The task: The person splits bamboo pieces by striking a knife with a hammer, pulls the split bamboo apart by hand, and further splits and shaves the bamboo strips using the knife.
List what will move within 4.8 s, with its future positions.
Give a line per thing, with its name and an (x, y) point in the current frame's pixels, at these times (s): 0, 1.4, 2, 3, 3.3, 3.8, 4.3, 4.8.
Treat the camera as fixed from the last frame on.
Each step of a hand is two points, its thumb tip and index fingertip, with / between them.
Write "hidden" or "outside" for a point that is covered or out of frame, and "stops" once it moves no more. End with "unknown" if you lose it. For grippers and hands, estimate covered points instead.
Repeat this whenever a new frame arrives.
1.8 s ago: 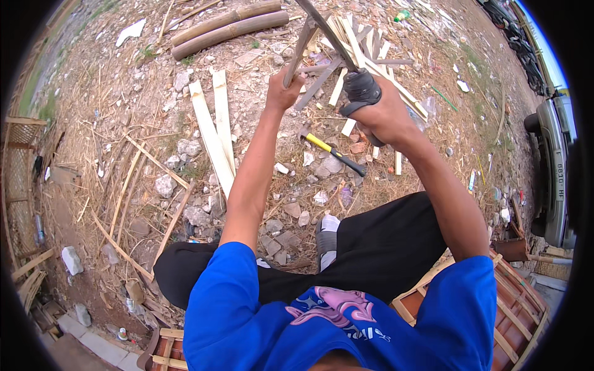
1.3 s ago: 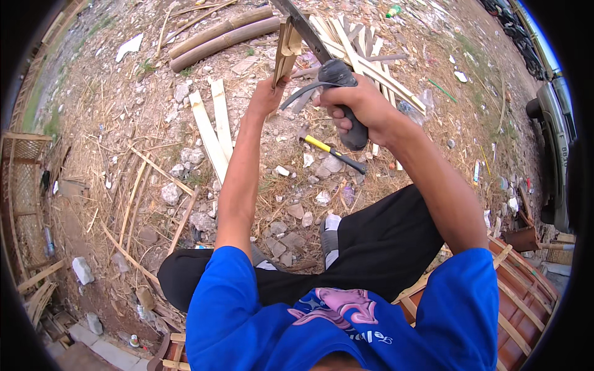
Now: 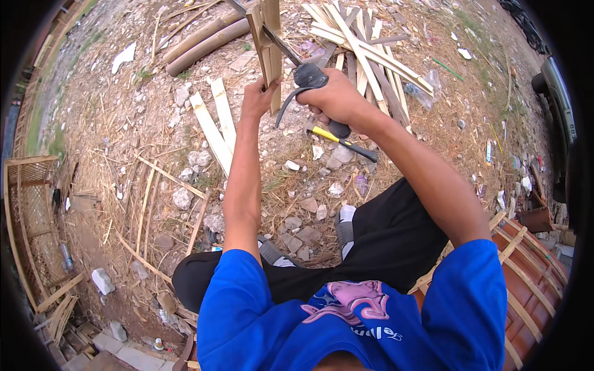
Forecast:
machete with black wrapped handle: (286, 51) (271, 62) (270, 60) (274, 69) (287, 87) (278, 87) (298, 117) (304, 126)
narrow bamboo piece, split lengthwise: (270, 51) (259, 57) (262, 64) (262, 63) (273, 69) (266, 70) (268, 65) (220, 74)
left hand: (280, 79)/(276, 79) outside outside outside (304, 11)/outside (286, 2)/outside outside (161, 26)/(166, 20)
right hand: (298, 98)/(302, 96) (295, 111)/(297, 100) (294, 97)/(296, 79) (293, 112)/(297, 103) (301, 127)/(307, 125) (294, 121)/(299, 110) (312, 142)/(321, 144) (323, 151)/(329, 142)

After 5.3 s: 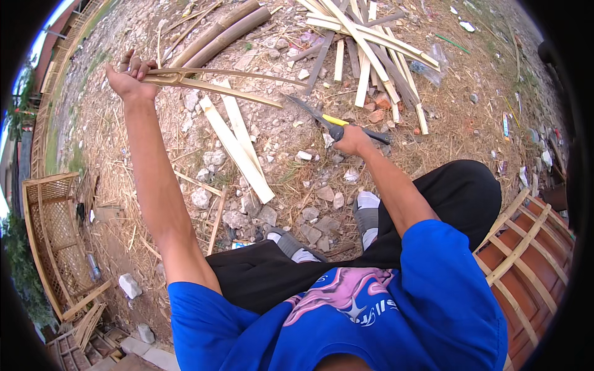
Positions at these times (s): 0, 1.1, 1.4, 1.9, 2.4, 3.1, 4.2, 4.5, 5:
machete with black wrapped handle: (317, 116) (306, 146) stops
narrow bamboo piece, split lengthwise: (215, 82) (221, 93) (242, 119) (292, 66) (370, 16) (352, 36) stops
wide pale bamboo slat: (235, 151) (235, 151) (235, 151) (235, 151) (235, 151) (232, 149) (243, 141) (274, 89) (317, 89)
left hand: (106, 67)/(131, 51) (65, 39)/(77, 28) (104, 19)/(112, 21) (131, 20)/(143, 14) (164, 56)/(168, 56) (255, 156)/(229, 148) (250, 144)/(247, 147) (283, 101)/(281, 103) (265, 82)/(272, 95)
right hand: (336, 145)/(344, 137) (233, 126)/(234, 110) (231, 137)/(240, 138) (288, 90)/(291, 81) (369, 37)/(375, 18) (349, 123)/(339, 109) (351, 141)/(345, 127) (308, 100)/(318, 104) (323, 105)/(318, 103)

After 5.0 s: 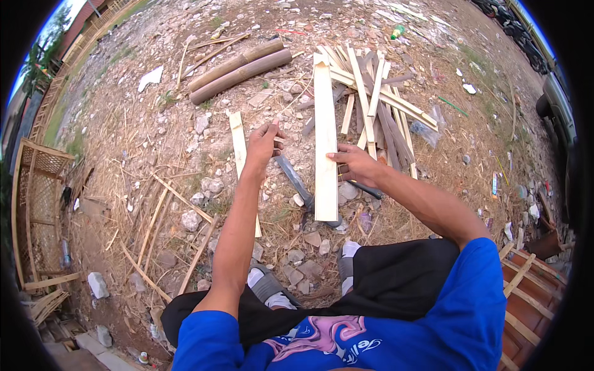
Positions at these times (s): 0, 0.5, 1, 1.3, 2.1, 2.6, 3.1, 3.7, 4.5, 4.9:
machete with black wrapped handle: (299, 185) (299, 185) (299, 185) (299, 185) (303, 185) (267, 173) (219, 210) (197, 186) (204, 192) (218, 192)
wide pale bamboo slat: (326, 139) (300, 152) (254, 139) (251, 143) (168, 162) (135, 203) (142, 199) (150, 194) (149, 198) (150, 206)
left hand: (279, 124)/(282, 137) (273, 123)/(276, 107) (216, 166)/(203, 130) (202, 146)/(198, 127) (85, 185)/(84, 172) (89, 224)/(85, 211) (94, 223)/(88, 211) (103, 232)/(97, 218) (105, 234)/(99, 225) (103, 242)/(98, 232)
right hand: (327, 154)/(322, 152) (303, 151)/(297, 154) (246, 142)/(239, 151) (254, 191)/(257, 190) (313, 215)/(320, 201) (300, 210)/(291, 188) (276, 224)/(259, 206) (243, 211)/(225, 193) (257, 212)/(243, 196) (252, 212)/(245, 201)

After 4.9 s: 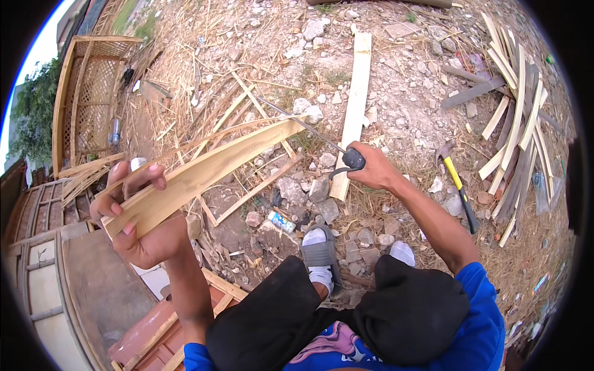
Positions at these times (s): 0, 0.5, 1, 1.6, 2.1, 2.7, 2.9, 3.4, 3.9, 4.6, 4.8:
machete with black wrapped handle: (317, 134) (330, 133) (332, 130) (338, 130) (341, 132) (257, 12) (348, 93) (426, 211) (504, 188) hidden (564, 178)
wide pale bamboo slat: (206, 168) (210, 168) (210, 162) (216, 154) (214, 160) (148, 214) (146, 244) (152, 190) (475, 63) (483, 57) (432, 33)
left hand: (123, 233)/(115, 215) (127, 228)/(111, 207) (125, 217)/(109, 201) (119, 208)/(104, 194) (122, 211)/(108, 198) (86, 282)/(75, 270) (102, 311)/(89, 299) (52, 275)/(37, 247) (476, 19)/(489, 15) unknown
right hand: (348, 176)/(345, 155) (355, 169)/(357, 155) (356, 163)/(357, 150) (359, 166)/(359, 156) (361, 162)/(365, 151) (297, 16)/(304, 12) (317, 3)/(318, 0) (420, 235)/(430, 212) (460, 248)/(479, 230) (504, 227)/(533, 200) (502, 219)/(516, 201)

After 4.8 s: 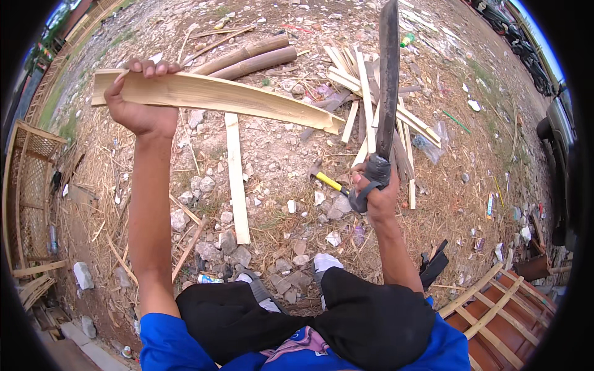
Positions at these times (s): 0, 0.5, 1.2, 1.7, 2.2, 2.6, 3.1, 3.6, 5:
machete with black wrapped handle: (387, 107) (382, 121) (249, 7) (329, 22) (286, 64) (289, 68) (289, 67) (283, 70) (309, 79)
wide pale bamboo slat: (223, 96) (246, 137) (312, 115) (269, 104) (282, 106) (280, 106) (281, 108) (280, 108) (291, 105)
left hand: (123, 78)/(138, 71) (107, 120)/(116, 112) (312, 119)/(298, 65) (291, 91)/(288, 97) (304, 96)/(298, 104) (302, 98)/(296, 104) (304, 101)/(297, 108) (303, 101)/(296, 106) (308, 115)/(304, 111)
right hand: (355, 175)/(364, 157) (357, 157)/(365, 153) (332, 68)/(331, 35) (301, 131)/(319, 99) (292, 164)/(307, 129) (291, 158)/(305, 131) (290, 157)/(305, 131) (284, 154)/(300, 131) (300, 144)/(313, 124)

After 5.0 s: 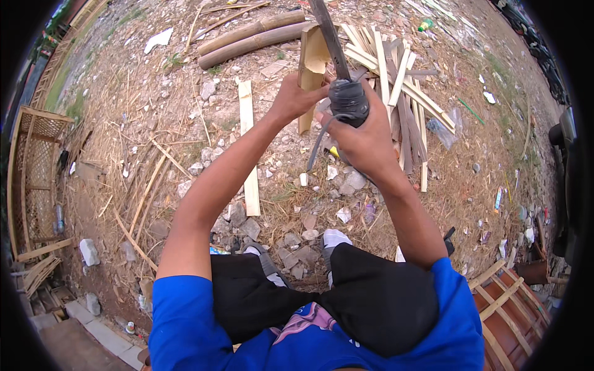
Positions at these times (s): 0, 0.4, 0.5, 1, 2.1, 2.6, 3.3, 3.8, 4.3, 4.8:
machete with black wrapped handle: (334, 48) (330, 56) (336, 56) (337, 58) (360, 62) (359, 61) (375, 55) (354, 54) (380, 50) (374, 51)
wide pale bamboo slat: (311, 77) (308, 83) (312, 84) (310, 87) (327, 76) (330, 84) (329, 74) (320, 71) (331, 59) (333, 79)
left hand: (328, 87)/(324, 84) (328, 98)/(323, 97) (330, 99)/(324, 100) (331, 98)/(319, 100) (338, 104)/(329, 79) (339, 101)/(337, 96) (329, 108)/(318, 79) (330, 91)/(321, 93) (339, 83)/(335, 82) (339, 115)/(329, 87)
right hand: (322, 112)/(336, 93) (316, 129)/(327, 103) (321, 131)/(332, 105) (348, 132)/(347, 104) (357, 136)/(368, 109) (362, 151)/(367, 133) (364, 127)/(376, 114) (359, 124)/(363, 112) (378, 130)/(381, 105) (365, 115)/(374, 101)

